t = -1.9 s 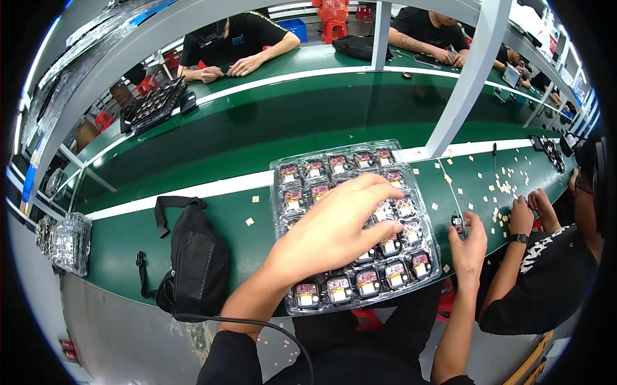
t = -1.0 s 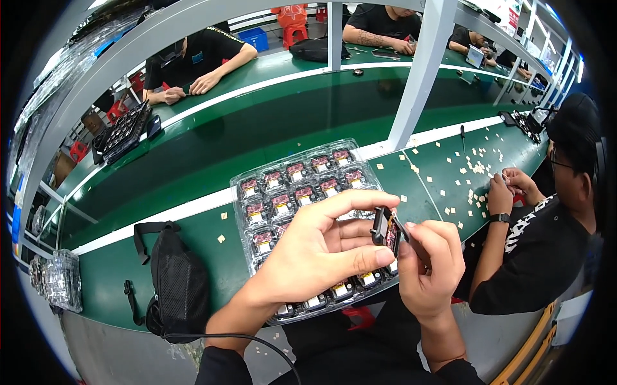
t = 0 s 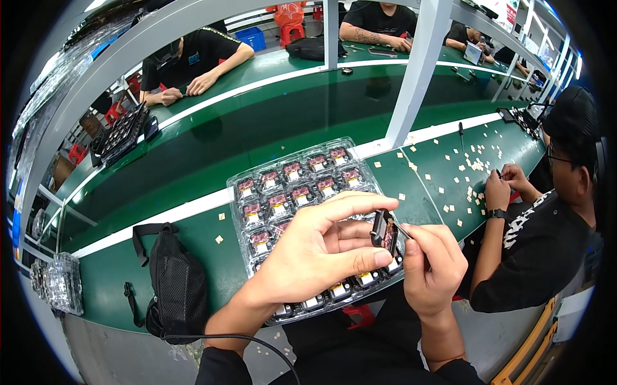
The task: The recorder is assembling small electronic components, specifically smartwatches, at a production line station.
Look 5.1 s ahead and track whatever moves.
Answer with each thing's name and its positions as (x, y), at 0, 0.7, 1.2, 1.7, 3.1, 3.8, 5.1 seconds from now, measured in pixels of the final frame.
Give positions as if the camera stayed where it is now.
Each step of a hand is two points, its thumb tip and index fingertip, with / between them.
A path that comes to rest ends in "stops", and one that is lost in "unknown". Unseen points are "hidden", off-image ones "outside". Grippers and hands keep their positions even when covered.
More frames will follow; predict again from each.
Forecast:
open black smartwatch case: (385, 232) (382, 232) (404, 224) (379, 236) (382, 229) stops
metal tweezers: (404, 232) (396, 228) (432, 215) (368, 228) hidden hidden (444, 223)
left hand: (388, 262)/(391, 203) (387, 261)/(387, 204) (367, 253)/(373, 194) (336, 247)/(330, 199) (331, 244)/(322, 196) (324, 245)/(315, 197) (330, 242)/(321, 193)
right hand: (407, 238)/(407, 225) (405, 237)/(404, 224) (415, 220)/(420, 205) (390, 228)/(379, 222) (401, 351)/(399, 318) (420, 234)/(415, 194) (424, 225)/(442, 206)

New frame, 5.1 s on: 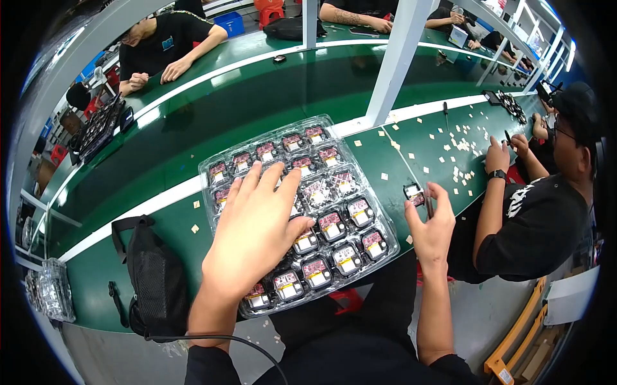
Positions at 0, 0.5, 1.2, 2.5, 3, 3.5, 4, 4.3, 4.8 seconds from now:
open black smartwatch case: (414, 194) (383, 265) (376, 249) (376, 246) (378, 245) (379, 242) stops
metal tweezers: (429, 204) (431, 278) (390, 240) stops
left hand: (307, 227)/(295, 174) (372, 304)/(385, 228) (374, 285)/(376, 214) (370, 280)/(381, 212) (375, 280)/(385, 211) (375, 275)/(381, 210) (375, 272)/(381, 205) stops
right hand: (408, 206)/(427, 187) (367, 302)/(419, 248) (389, 248)/(405, 235) (394, 249)/(403, 240) stops

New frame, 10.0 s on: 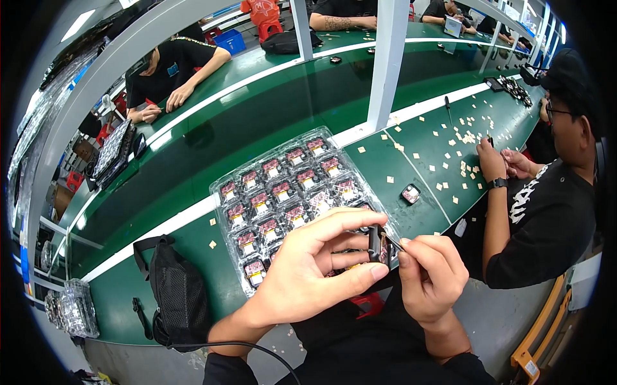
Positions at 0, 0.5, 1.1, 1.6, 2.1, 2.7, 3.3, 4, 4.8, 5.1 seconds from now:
open black smartwatch case: (380, 246) (380, 250) (236, 262) (245, 243) (244, 241) (244, 240) (241, 240) (247, 244) stops
open black smartwatch case: (411, 194) (411, 194) (414, 195) (413, 197) (415, 201) (413, 205) (418, 206) (411, 293) (376, 297) (375, 298)
metal tweezers: (396, 244) (392, 244) (429, 202) (413, 209) (415, 210) (414, 213) (417, 215) (434, 309) (385, 282) (383, 285)
left hand: (379, 274)/(383, 217) (379, 277)/(382, 218) (248, 277)/(223, 248) (254, 252)/(241, 247) (246, 253)/(242, 243) (243, 248)/(243, 242) (242, 248)/(227, 234) (384, 317)/(379, 265) (380, 316)/(356, 271) (380, 316)/(356, 274)
right hand: (398, 252)/(406, 244) (395, 254)/(403, 243) (425, 203)/(429, 192) (411, 211)/(417, 202) (413, 212)/(419, 204) (411, 214)/(420, 209) (415, 215)/(422, 206) (397, 310)/(423, 271) (396, 284)/(401, 274) (399, 285)/(397, 278)

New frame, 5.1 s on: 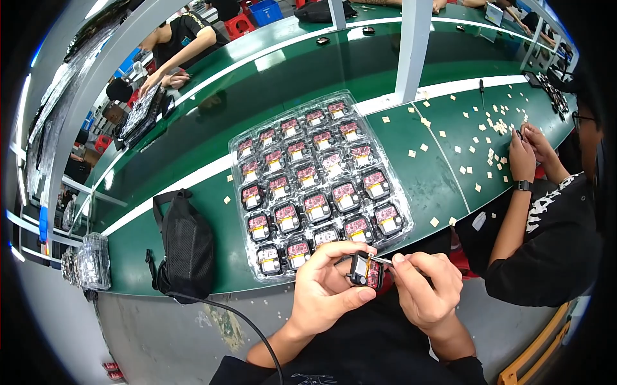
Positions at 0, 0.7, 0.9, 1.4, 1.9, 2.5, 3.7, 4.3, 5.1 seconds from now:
open black smartwatch case: (366, 271) (369, 269) (368, 269) (368, 271) (369, 272) (338, 265) (278, 185) stops
open black smartwatch case: hidden hidden hidden hidden hidden (440, 170) (443, 169) (436, 199) (387, 266)
metal tweezers: (383, 261) (384, 258) (383, 258) (383, 260) (383, 262) (399, 247) (438, 180) (434, 204) (418, 254)
left hand: (370, 293)/(357, 244) (374, 293)/(363, 244) (373, 293)/(363, 244) (374, 294)/(362, 248) (374, 294)/(362, 250) (351, 284)/(324, 240) (299, 211)/(279, 183) (364, 262)/(362, 235) (384, 291)/(370, 239)
right hand: (400, 265)/(398, 255) (398, 263)/(399, 254) (396, 263)/(398, 254) (389, 266)/(396, 258) (387, 268)/(394, 258) (402, 253)/(408, 244) (432, 181)/(445, 166) (427, 206)/(443, 189) (414, 263)/(416, 244)

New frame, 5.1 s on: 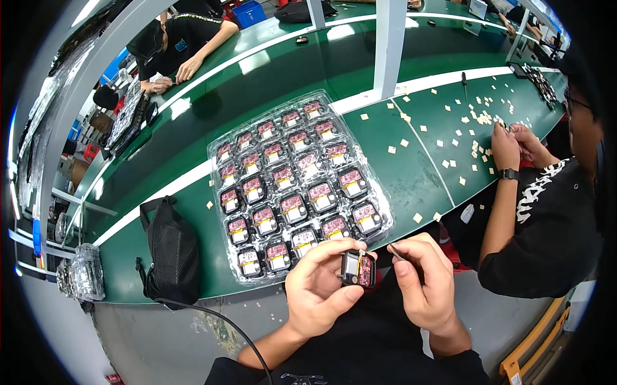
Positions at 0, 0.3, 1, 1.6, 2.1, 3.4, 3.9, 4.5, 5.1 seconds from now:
open black smartwatch case: (359, 269) (356, 270) (356, 268) (354, 270) (355, 269) (278, 227) (280, 179) stops
metal tweezers: (397, 254) (372, 258) (372, 258) (372, 262) (372, 262) (422, 204) (413, 198) stops
left hand: (360, 293)/(345, 241) (359, 292)/(348, 243) (362, 289)/(349, 243) (358, 290)/(348, 245) (359, 288)/(347, 245) (296, 242)/(263, 210) (293, 191)/(279, 181) (286, 190)/(281, 183) (280, 187)/(278, 182)
right hand: (394, 263)/(394, 244) (379, 268)/(382, 250) (385, 262)/(386, 253) (378, 268)/(379, 258) (379, 269)/(380, 255) (420, 208)/(421, 199) (411, 199)/(410, 193) stops

